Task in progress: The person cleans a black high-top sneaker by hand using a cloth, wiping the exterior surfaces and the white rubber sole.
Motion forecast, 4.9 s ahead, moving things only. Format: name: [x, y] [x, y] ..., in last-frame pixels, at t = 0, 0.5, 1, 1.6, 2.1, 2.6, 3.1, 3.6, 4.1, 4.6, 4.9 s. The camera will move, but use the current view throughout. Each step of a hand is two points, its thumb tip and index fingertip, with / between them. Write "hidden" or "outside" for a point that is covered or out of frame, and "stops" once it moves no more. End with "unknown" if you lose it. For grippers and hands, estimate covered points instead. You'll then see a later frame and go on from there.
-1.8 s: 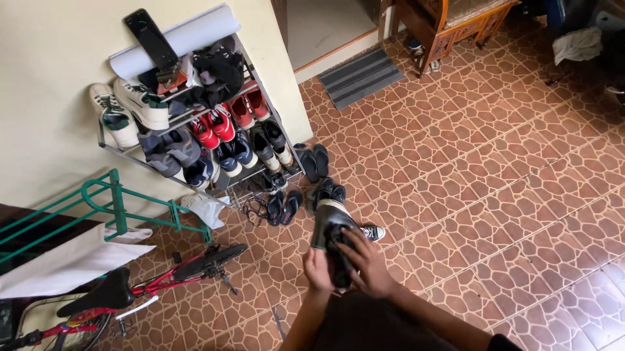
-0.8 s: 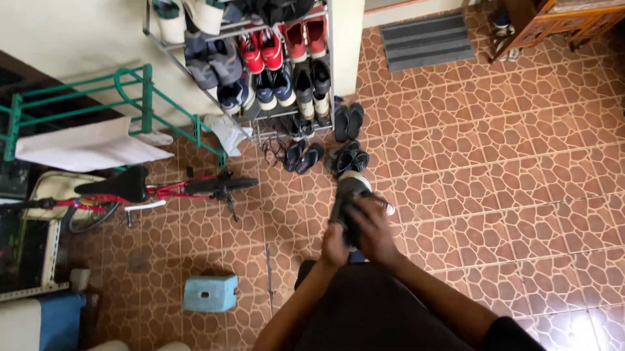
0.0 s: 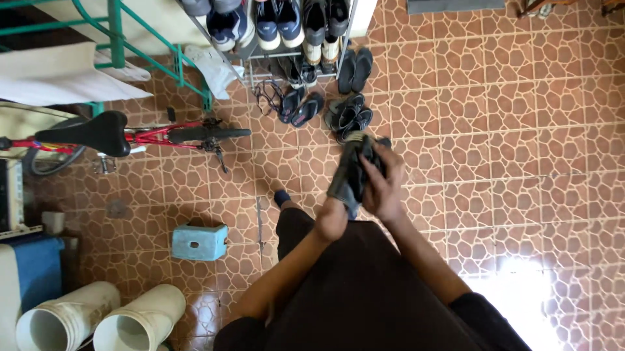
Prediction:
black high-top sneaker: [349, 171] [313, 142] [298, 128] [288, 143] [294, 143] [290, 138] [281, 139] [283, 125] [311, 92] [311, 53] [315, 46]
black cloth: [369, 164] [332, 151] [287, 132] [280, 124] [286, 120] [282, 158] [280, 166] [297, 137] [325, 80] [326, 61] [318, 59]
left hand: [321, 194]/[347, 176] [279, 168]/[307, 151] [258, 164]/[299, 146] [247, 156]/[291, 137] [247, 148]/[291, 136] [245, 147]/[287, 135] [238, 147]/[280, 134] [244, 147]/[281, 127] [282, 105]/[315, 88] [271, 85]/[311, 63] [268, 78]/[308, 54]
right hand: [370, 179]/[361, 161] [336, 161]/[330, 149] [280, 157]/[281, 127] [285, 154]/[275, 133] [280, 159]/[269, 138] [281, 172]/[271, 148] [282, 173]/[270, 152] [297, 148]/[289, 126] [313, 125]/[322, 78] [321, 115]/[315, 63] [318, 99]/[311, 48]

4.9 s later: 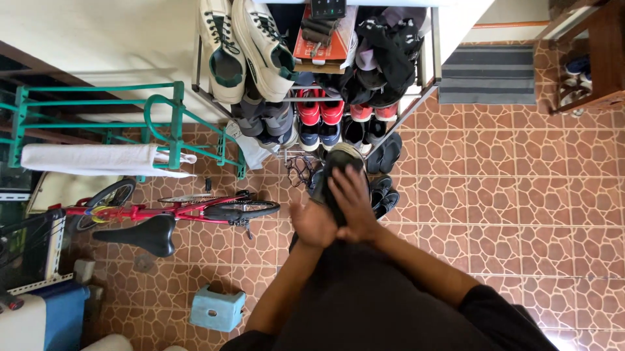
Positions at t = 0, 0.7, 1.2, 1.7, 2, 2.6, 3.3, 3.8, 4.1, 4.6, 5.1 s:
black high-top sneaker: [338, 174] [306, 166] [307, 173] [315, 201] [315, 217] [278, 249] [258, 300] [261, 310] [275, 275] [290, 261] [292, 268]
black cloth: [340, 190] [348, 173] [355, 174] [337, 217] [305, 235] [260, 298] [326, 245] [392, 238] [275, 327] [265, 286] [277, 285]
left hand: [294, 201]/[331, 177] [269, 186]/[286, 155] [264, 185]/[283, 162] [263, 204]/[301, 191] [267, 227]/[299, 213] [229, 326]/[263, 255] [211, 350]/[256, 297] outside/[242, 287] [225, 335]/[258, 296] [245, 314]/[278, 275] [242, 325]/[276, 283]
right hand: [338, 229]/[334, 177] [359, 180]/[352, 168] [353, 192]/[348, 186] [319, 250]/[316, 228] [293, 253]/[298, 241] [266, 310]/[267, 285] [327, 253]/[326, 236] [408, 247]/[418, 236] [295, 319]/[287, 307] [281, 310]/[273, 297] [293, 297]/[282, 289]

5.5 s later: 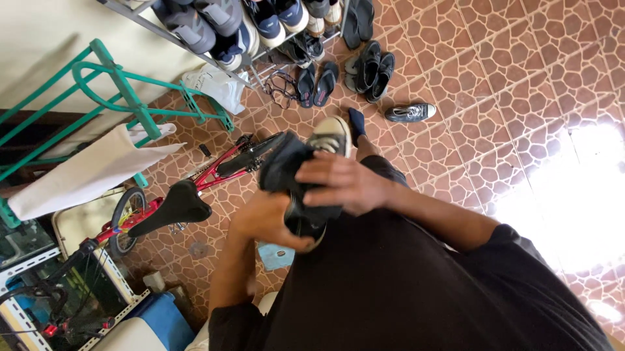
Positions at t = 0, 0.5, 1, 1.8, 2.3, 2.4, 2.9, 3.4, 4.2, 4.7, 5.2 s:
black high-top sneaker: [320, 161] [328, 195] [337, 167] [311, 154] [316, 132] [316, 123] [298, 125] [321, 171] [338, 67] [336, 80] [349, 63]
black cloth: [291, 174] [321, 144] [328, 138] [339, 128] [364, 130] [324, 144] [343, 138] [304, 145] [325, 98] [340, 63] [345, 30]
left hand: [308, 245]/[312, 214] [300, 267]/[316, 230] [330, 236]/[323, 174] [326, 167]/[325, 146] [270, 150]/[308, 126] [266, 150]/[305, 125] [240, 153]/[290, 119] [315, 178]/[310, 153] [344, 110]/[324, 79] [305, 63]/[322, 56] [307, 71]/[333, 45]
right hand: [337, 187]/[316, 180] [342, 136]/[321, 131] [338, 168]/[316, 173] [365, 162]/[345, 145] [370, 140]/[358, 126] [343, 158]/[330, 138] [341, 163]/[326, 144] [315, 147]/[310, 143] [367, 85]/[344, 86] [356, 105]/[339, 76] [352, 73]/[338, 35]

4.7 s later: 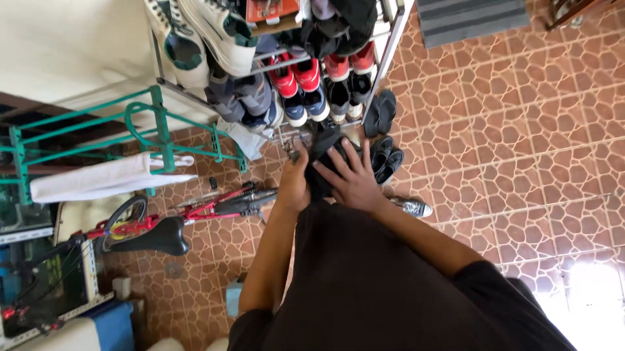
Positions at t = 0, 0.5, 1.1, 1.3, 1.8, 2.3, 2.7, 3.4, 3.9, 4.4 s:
black high-top sneaker: [322, 168] [334, 161] [342, 173] [325, 170] [334, 154] [338, 159] [331, 158] [330, 153] [323, 176] [282, 233]
black cloth: [330, 156] [339, 137] [344, 147] [355, 166] [378, 152] [333, 174] [339, 163] [335, 182] [330, 166] [302, 209]
left hand: [301, 148]/[318, 145] [298, 157]/[327, 143] [333, 174]/[332, 159] [302, 161]/[303, 143] [337, 180]/[327, 158] [322, 177]/[326, 153] [290, 180]/[327, 153] [287, 178]/[326, 155] [296, 196]/[330, 170] [250, 255]/[281, 209]
right hand: [333, 191]/[324, 167] [335, 169]/[331, 140] [354, 160]/[349, 160] [346, 166]/[332, 166] [366, 151]/[347, 148] [343, 186]/[341, 168] [339, 161]/[333, 139] [326, 208]/[325, 171] [341, 148]/[334, 139] [303, 212]/[293, 207]

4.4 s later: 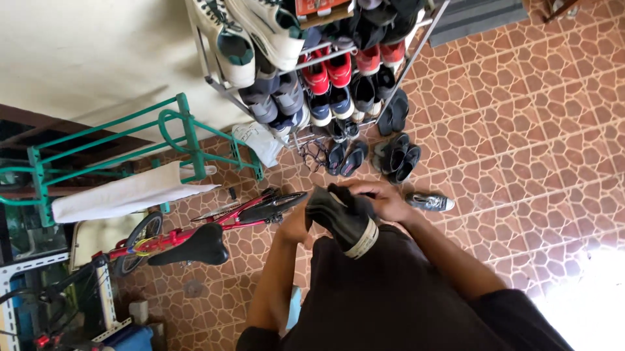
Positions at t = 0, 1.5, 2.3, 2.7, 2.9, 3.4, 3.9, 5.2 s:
black high-top sneaker: [342, 222] [307, 197] [340, 223] [392, 154] [382, 141] [363, 131] [363, 131] [308, 197]
black cloth: [353, 199] [398, 238] [365, 171] [421, 181] [429, 188] [391, 114] [389, 118] [331, 182]
left hand: [314, 247]/[335, 200] [318, 227]/[311, 199] [303, 248]/[309, 196] [365, 204]/[363, 145] [379, 175]/[366, 133] [318, 152]/[356, 120] [314, 158]/[359, 119] [318, 227]/[320, 190]
right hand: [356, 201]/[344, 198] [390, 240]/[374, 219] [402, 149]/[362, 160] [442, 143]/[401, 145] [442, 157]/[401, 164] [378, 173]/[376, 135] [373, 181]/[369, 138] [316, 218]/[324, 197]

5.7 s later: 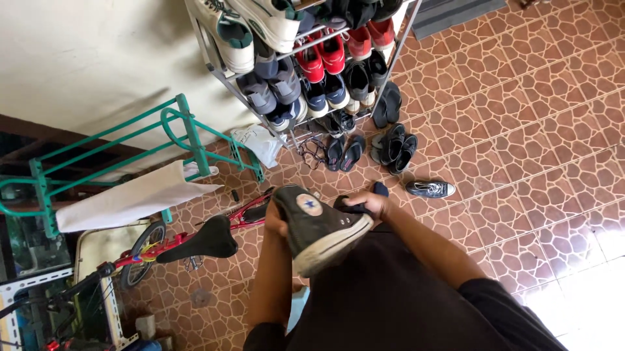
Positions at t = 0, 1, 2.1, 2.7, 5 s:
black high-top sneaker: [317, 229] [421, 122] [396, 150] [399, 140] hidden
black cloth: [352, 206] [431, 167] [391, 141] hidden [403, 246]
left hand: [286, 231]/[299, 200] [427, 151]/[423, 129] [363, 172]/[370, 139] [391, 172]/[385, 147] unknown
right hand: [345, 196]/[333, 208] [448, 141]/[418, 140] [393, 128]/[371, 142] [402, 136]/[379, 140] [408, 254]/[396, 260]

